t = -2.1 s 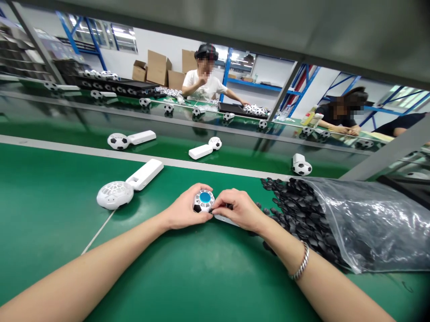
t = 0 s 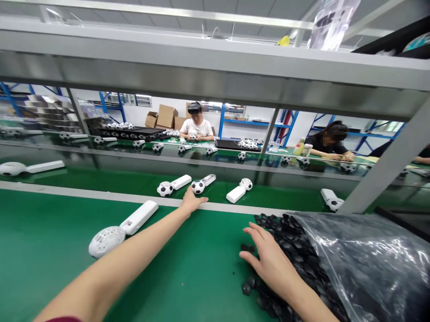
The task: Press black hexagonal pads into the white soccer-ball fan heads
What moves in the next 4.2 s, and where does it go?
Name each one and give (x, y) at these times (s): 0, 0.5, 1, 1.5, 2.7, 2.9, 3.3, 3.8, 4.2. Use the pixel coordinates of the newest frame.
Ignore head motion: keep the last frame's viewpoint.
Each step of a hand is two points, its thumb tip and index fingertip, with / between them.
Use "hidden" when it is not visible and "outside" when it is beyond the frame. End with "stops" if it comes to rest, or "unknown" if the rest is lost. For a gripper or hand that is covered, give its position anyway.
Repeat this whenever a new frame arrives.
soccer-ball fan with blue center and open handle: (214, 219) (233, 200) stops
white soccer-ball fan: (124, 230) (133, 237) (183, 250) (222, 257) (219, 262) stops
black hexagonal pad: hidden hidden hidden (249, 247) (240, 255) (231, 268) (227, 263) stops
right hand: (245, 251)/(243, 231) (258, 263)/(253, 264) (253, 247)/(249, 249) (252, 250)/(251, 250) (243, 257)/(240, 255) (237, 268)/(234, 269) (233, 267)/(234, 259) (232, 269)/(233, 244) (233, 268)/(232, 241)

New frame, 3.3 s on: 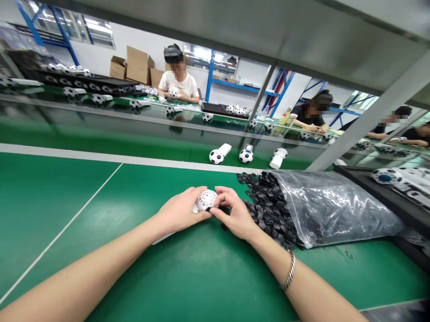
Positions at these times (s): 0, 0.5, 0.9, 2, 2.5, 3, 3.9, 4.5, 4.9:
white soccer-ball fan: (199, 205) (201, 206) (201, 206) (200, 207) (193, 197) (197, 200) stops
black hexagonal pad: (209, 208) (209, 212) (210, 210) (208, 213) (199, 206) (200, 211) (200, 208) stops
black hexagonal pad: hidden hidden hidden hidden hidden (224, 194) (213, 211) stops
left hand: (210, 213)/(209, 190) (210, 214)/(209, 191) (210, 213)/(207, 189) (213, 215)/(210, 195) (203, 210)/(208, 190) (210, 222)/(212, 194) (213, 218)/(211, 192) (215, 213)/(211, 192) (212, 214)/(213, 194)
right hand: (214, 211)/(215, 205) (213, 212)/(215, 194) (214, 212)/(214, 192) (222, 199)/(219, 200) (226, 202)/(222, 202) (228, 197)/(224, 196) (217, 211)/(216, 211) (218, 208)/(215, 207) (215, 208)/(214, 193)

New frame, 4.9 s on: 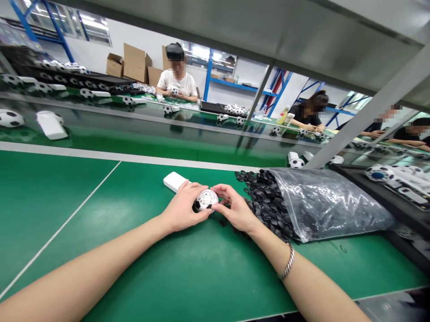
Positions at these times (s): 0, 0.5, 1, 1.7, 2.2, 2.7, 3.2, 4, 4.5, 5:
white soccer-ball fan: (196, 194) (199, 193) (205, 193) (205, 193) (204, 190) (204, 191) (204, 189) (203, 186) (208, 190) (210, 194)
black hexagonal pad: (210, 206) (204, 209) (198, 208) (193, 206) (196, 204) (196, 204) (195, 203) (194, 200) hidden hidden
black hexagonal pad: hidden hidden hidden (217, 200) (219, 195) (210, 208) (208, 206) (207, 201) (200, 203) (193, 200)
left hand: (211, 211)/(211, 191) (210, 215)/(213, 192) (204, 216)/(214, 196) (203, 218)/(212, 194) (206, 212)/(212, 189) (209, 214)/(211, 188) (207, 212)/(210, 191) (210, 208)/(209, 187) (209, 209)/(207, 186) (202, 206)/(205, 186)
right hand: (213, 205)/(213, 190) (224, 197)/(221, 195) (224, 206)/(225, 204) (222, 204)/(215, 200) (224, 197)/(218, 197) (214, 207)/(211, 206) (210, 207)/(214, 206) (223, 195)/(220, 193) (234, 197)/(228, 200) (237, 195)/(233, 196)

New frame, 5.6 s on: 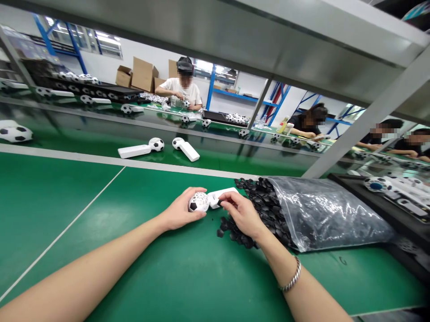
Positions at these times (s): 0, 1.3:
black hexagonal pad: (220, 203) (206, 207)
right hand: (224, 202)/(217, 199) (208, 207)/(209, 206)

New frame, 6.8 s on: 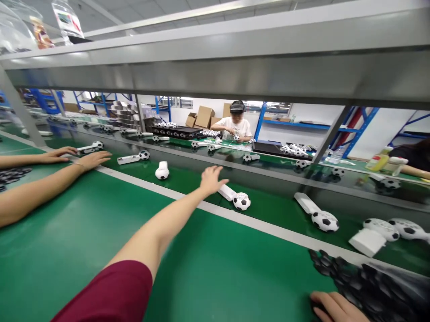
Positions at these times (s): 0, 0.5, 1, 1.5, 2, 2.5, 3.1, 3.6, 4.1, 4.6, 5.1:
white soccer-ball fan: (162, 171) (175, 172) (211, 251) outside (274, 316) outside (269, 312) (268, 302) (271, 308) (275, 313) (276, 311)
black hexagonal pad: hidden hidden hidden (309, 296) (281, 320) (280, 315) (274, 301) (264, 296) (264, 299) stops
black hexagonal pad: hidden hidden hidden hidden hidden hidden hidden (302, 321) (300, 319) (288, 317) (287, 313)
left hand: (226, 181)/(221, 168) (180, 179)/(178, 174) (201, 272)/(223, 249) outside/(274, 282) outside/(279, 272) outside/(282, 283) (264, 303)/(275, 271) (254, 282)/(283, 272) outside/(283, 273) outside/(284, 277) outside/(279, 274)

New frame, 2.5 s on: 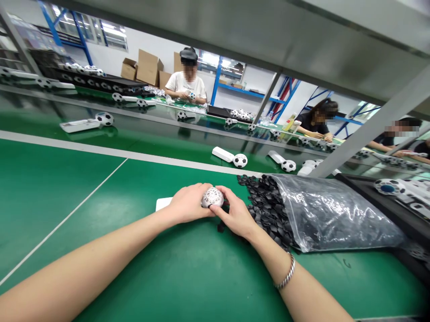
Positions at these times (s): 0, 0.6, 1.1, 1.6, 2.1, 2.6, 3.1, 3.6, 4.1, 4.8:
white soccer-ball fan: (203, 199) (199, 199) (199, 195) (200, 195) (200, 194) (202, 194) (205, 188) (208, 194) (209, 192) (213, 192)
black hexagonal pad: (210, 206) (209, 203) (203, 203) (202, 203) (203, 203) (203, 202) (199, 193) hidden hidden hidden
black hexagonal pad: hidden hidden (222, 204) (220, 202) (215, 205) (215, 204) (208, 200) (201, 204) stops
black hexagonal pad: hidden hidden hidden hidden hidden hidden hidden (225, 196) (213, 206) (213, 205)
left hand: (217, 211)/(215, 192) (202, 205)/(212, 188) (197, 198)/(216, 187) (213, 216)/(216, 187) (219, 211)/(216, 189) (218, 212)/(213, 188) (214, 208)/(215, 186) (210, 214)/(219, 193) (214, 212)/(219, 194) (216, 212)/(219, 194)
right hand: (214, 207)/(214, 189) (225, 209)/(226, 206) (225, 206)/(223, 205) (223, 204)/(222, 203) (219, 206)/(219, 195) (228, 194)/(228, 190) (231, 200)/(230, 200) (227, 197)/(224, 195) (214, 207)/(220, 205) (215, 203)/(221, 201)

